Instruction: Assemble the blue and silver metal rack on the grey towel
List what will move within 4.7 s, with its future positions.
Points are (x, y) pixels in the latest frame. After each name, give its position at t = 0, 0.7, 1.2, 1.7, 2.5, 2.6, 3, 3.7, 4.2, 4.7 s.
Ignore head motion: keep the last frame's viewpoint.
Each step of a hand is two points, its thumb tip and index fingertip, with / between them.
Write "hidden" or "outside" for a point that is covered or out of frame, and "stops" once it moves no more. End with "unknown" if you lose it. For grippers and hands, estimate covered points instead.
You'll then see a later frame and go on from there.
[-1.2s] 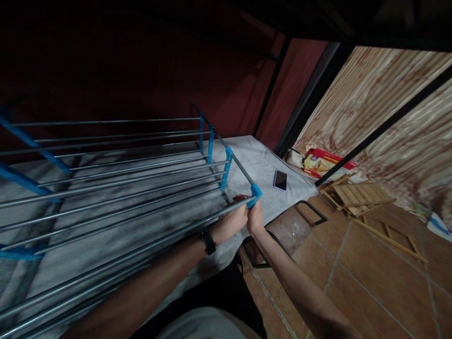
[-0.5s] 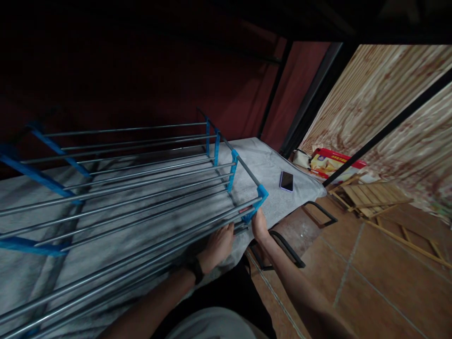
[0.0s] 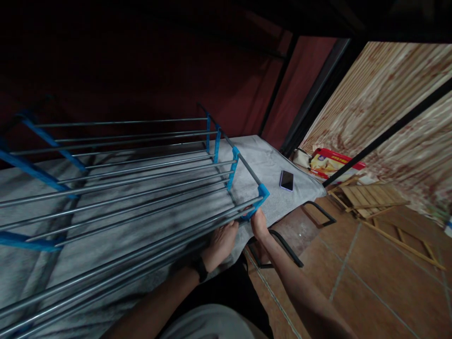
blue and silver metal rack: (145, 195) (145, 194) (147, 192) (148, 194) (146, 195) (145, 196) (140, 201) (133, 203) (135, 202) (139, 201)
left hand: (232, 231)/(241, 224) (242, 226)/(248, 215) (244, 221)/(248, 220) (248, 217)/(249, 214) (246, 215)/(248, 215) (247, 216)/(248, 215) (247, 224)/(246, 216) (235, 230)/(238, 217) (239, 219)/(243, 216) (238, 219)/(245, 210)
right hand: (255, 203)/(248, 210) (258, 201)/(250, 211) (255, 201)/(249, 212) (257, 201)/(248, 208) (254, 204)/(248, 211) (254, 204)/(247, 210) (253, 207)/(244, 210) (265, 199)/(251, 197) unknown

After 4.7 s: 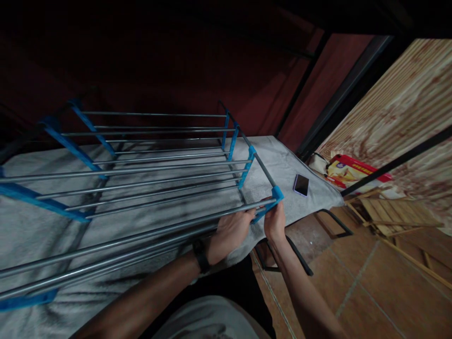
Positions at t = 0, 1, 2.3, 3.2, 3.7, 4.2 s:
left hand: (251, 217)/(258, 208) (249, 216)/(259, 211) (249, 216)/(256, 207) (248, 217)/(257, 207) (232, 222)/(242, 214) (231, 224)/(241, 215)

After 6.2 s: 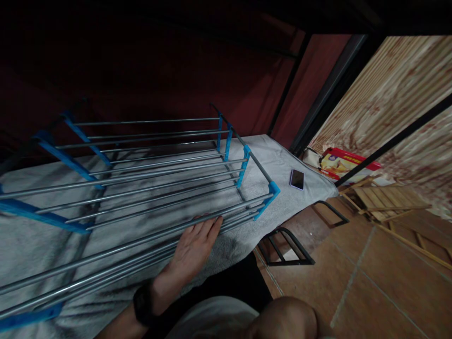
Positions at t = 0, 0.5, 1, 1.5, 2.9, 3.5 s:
blue and silver metal rack: (160, 191) (160, 191) (166, 201) (159, 205) (168, 202) (163, 204)
left hand: (205, 236)/(220, 220) (199, 274)/(206, 264) (138, 295)/(151, 285) (29, 334)/(15, 328) (76, 305)/(78, 305) (75, 306)/(77, 303)

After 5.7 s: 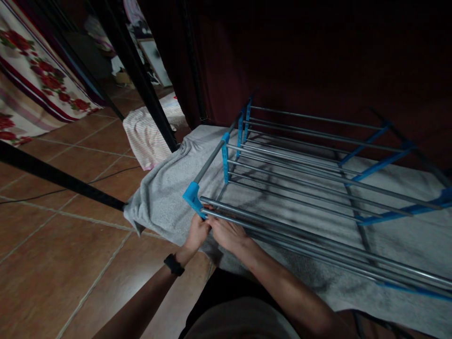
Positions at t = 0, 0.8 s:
right hand: (212, 220)/(207, 223) (211, 223)/(214, 216)

